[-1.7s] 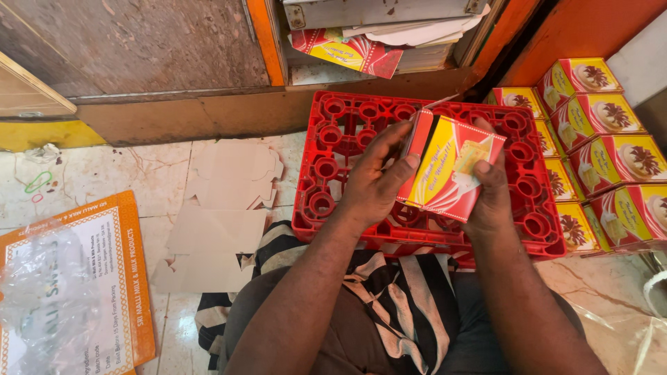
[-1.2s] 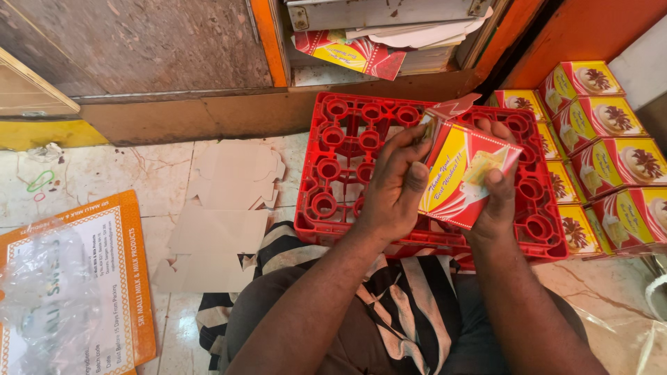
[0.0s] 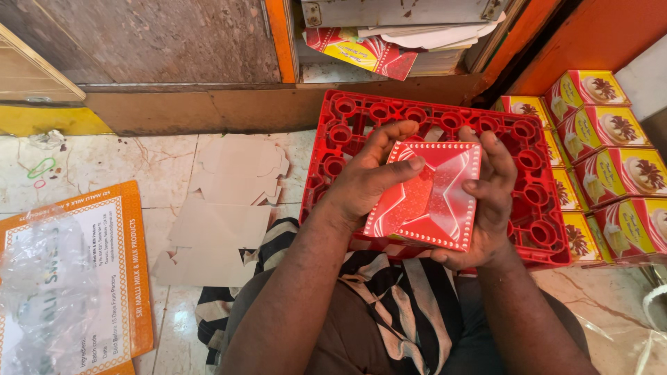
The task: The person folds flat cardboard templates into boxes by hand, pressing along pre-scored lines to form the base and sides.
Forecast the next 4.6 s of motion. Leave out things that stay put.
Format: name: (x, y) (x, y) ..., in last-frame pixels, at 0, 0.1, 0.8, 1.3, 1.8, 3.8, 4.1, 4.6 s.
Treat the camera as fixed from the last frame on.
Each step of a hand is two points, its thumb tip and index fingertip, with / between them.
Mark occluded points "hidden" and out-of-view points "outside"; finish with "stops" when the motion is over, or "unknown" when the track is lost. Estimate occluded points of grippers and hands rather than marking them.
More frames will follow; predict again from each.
red and yellow sweet box: (425, 194) (428, 193) (434, 198) (435, 200) (438, 193) (649, 129) (608, 129) (539, 111)
left hand: (418, 165)/(415, 126) (419, 162)/(419, 127) (414, 161)/(427, 131) (416, 197)/(431, 126) (416, 145)/(426, 125) (403, 192)/(388, 160) (390, 185)/(380, 160) (388, 189)/(381, 166)
right hand: (434, 254)/(464, 185) (437, 257)/(468, 182) (457, 268)/(486, 186) (460, 272)/(487, 188) (443, 262)/(478, 180) outside (611, 163)/(636, 160) (524, 145)/(557, 117)

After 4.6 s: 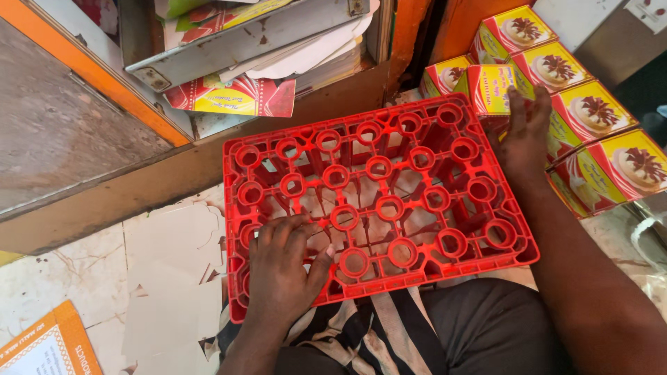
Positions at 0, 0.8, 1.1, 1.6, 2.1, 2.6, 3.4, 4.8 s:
red and yellow sweet box: (492, 92) (469, 82) (444, 88) (463, 71) (460, 73) (471, 75) (492, 72) (472, 91)
left hand: (327, 253)/(312, 228) (339, 253)/(325, 228) (340, 253)/(324, 230) (345, 254)/(326, 228) (346, 256)/(327, 231) (348, 257)/(328, 232) (350, 247)/(333, 226) (215, 366)/(207, 371)
right hand: (487, 131)/(513, 96) (507, 91)/(534, 67) (483, 118)/(477, 92) (474, 100)/(503, 81) (462, 88)/(512, 67) (470, 100)/(488, 76) (495, 92)/(517, 70) (305, 238)/(307, 203)

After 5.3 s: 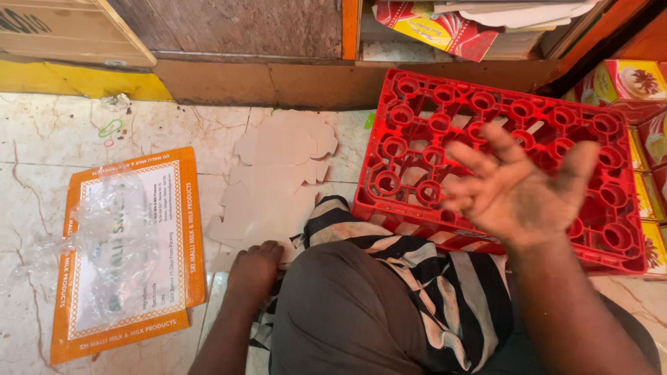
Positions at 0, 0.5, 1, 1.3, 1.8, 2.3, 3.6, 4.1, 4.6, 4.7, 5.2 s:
flat cardboard box template: (266, 190) (256, 193) (256, 135) (434, 153) (434, 177) (443, 180) (498, 167) (528, 173) (524, 194) (522, 193) (524, 174)
left hand: (276, 269)/(277, 256) (257, 223)/(231, 228) (282, 194)/(276, 163) (513, 262)/(519, 212) (434, 203)/(413, 167) (433, 195)/(411, 179) (405, 214)/(419, 182) (433, 187)/(440, 169) (422, 212)/(425, 200) (422, 206)/(425, 196) (436, 176)/(428, 155)
right hand: (594, 147)/(491, 133) (489, 192)/(470, 179) (487, 191)/(458, 167) (518, 157)/(507, 130) (500, 176)/(516, 148) (439, 236)/(446, 179) (472, 212)/(465, 193) (502, 217)/(503, 198) (460, 217)/(456, 195) (460, 212)/(456, 196) (448, 196)/(448, 178)

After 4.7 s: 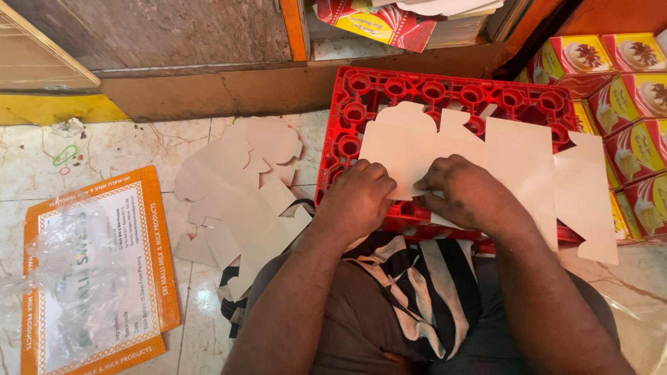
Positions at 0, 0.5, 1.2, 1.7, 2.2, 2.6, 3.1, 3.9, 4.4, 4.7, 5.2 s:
flat cardboard box template: (488, 175) (489, 157) (512, 162) (497, 156) (484, 154) (479, 158) (481, 156) (481, 148) (462, 145) (443, 143) (444, 145)
left hand: (387, 200)/(389, 190) (400, 167)/(390, 146) (361, 165)/(349, 132) (428, 207)/(406, 161) (425, 211)/(404, 165) (423, 211)/(408, 166) (421, 213)/(408, 169) (427, 211)/(403, 166) (421, 201)/(410, 158) (433, 217)/(419, 168) (452, 229)/(439, 167)
right hand: (426, 202)/(422, 186) (412, 187)/(410, 169) (415, 212)/(425, 161) (410, 226)/(414, 168) (440, 225)/(437, 160) (457, 201)/(444, 178) (453, 180)/(456, 166) (437, 198)/(439, 165) (431, 206)/(441, 158) (477, 226)/(474, 172) (484, 221)/(475, 180)

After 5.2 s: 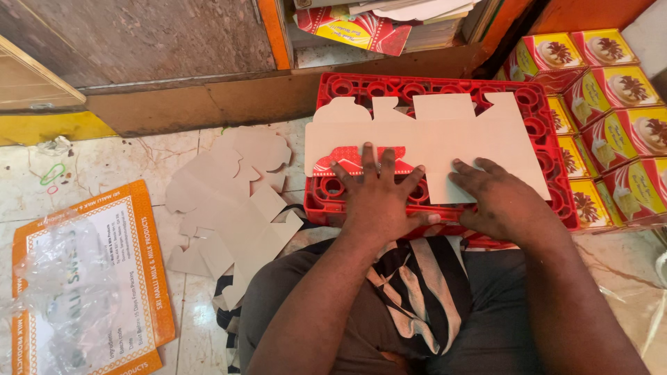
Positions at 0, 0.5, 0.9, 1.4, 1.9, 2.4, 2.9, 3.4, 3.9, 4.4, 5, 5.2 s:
flat cardboard box template: (423, 146) (428, 147) (424, 143) (427, 144) (424, 142) (421, 140) (394, 134) (394, 135) (391, 134) (369, 152) (369, 154) (380, 116)
left hand: (435, 225)/(419, 167) (431, 222)/(416, 170) (429, 219)/(415, 170) (431, 221)/(416, 172) (421, 216)/(405, 172) (410, 206)/(383, 168) (440, 217)/(425, 171) (437, 216)/(423, 173) (437, 220)/(421, 173) (435, 197)/(439, 181) (442, 199)/(422, 188) (468, 224)/(438, 180)
right hand: (466, 217)/(455, 178) (461, 216)/(450, 177) (468, 188)/(464, 176) (438, 172)/(450, 160) (455, 188)/(452, 162) (453, 195)/(462, 155) (485, 226)/(482, 165) (490, 198)/(487, 178) (481, 176)/(490, 156) (475, 176)/(474, 190) (471, 182)/(492, 189) (492, 192)/(520, 199)

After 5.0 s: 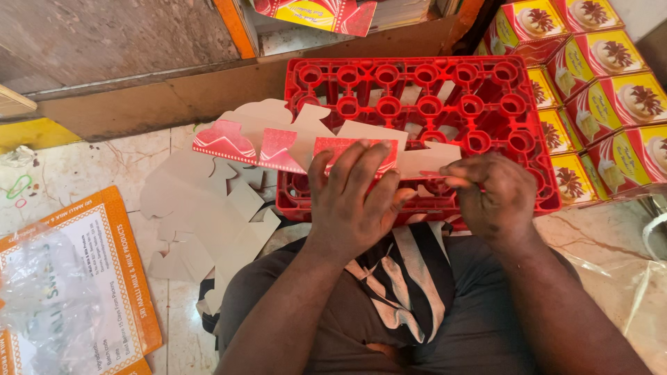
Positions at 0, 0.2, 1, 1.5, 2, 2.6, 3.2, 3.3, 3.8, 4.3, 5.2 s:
flat cardboard box template: (333, 148) (340, 107) (506, 147) (446, 161) (445, 152) (440, 151) (441, 152) (438, 150) (435, 143) (441, 150) (444, 147)
left hand: (410, 192)/(389, 181) (437, 218)/(404, 173) (388, 190)/(397, 188) (363, 178)/(339, 145) (351, 193)/(355, 186) (364, 177)/(345, 148) (369, 183)/(367, 181) (368, 179)/(363, 180) (352, 176)/(339, 170) (378, 216)/(360, 171) (368, 211)/(345, 172)
right hand: (444, 170)/(465, 177) (462, 180)/(492, 187) (433, 266)/(441, 235) (423, 193)/(429, 164) (404, 205)/(402, 176) (404, 227)/(399, 179) (405, 204)/(400, 184) (408, 204)/(400, 181) (422, 199)/(412, 173) (414, 162)/(426, 144) (401, 209)/(398, 165)

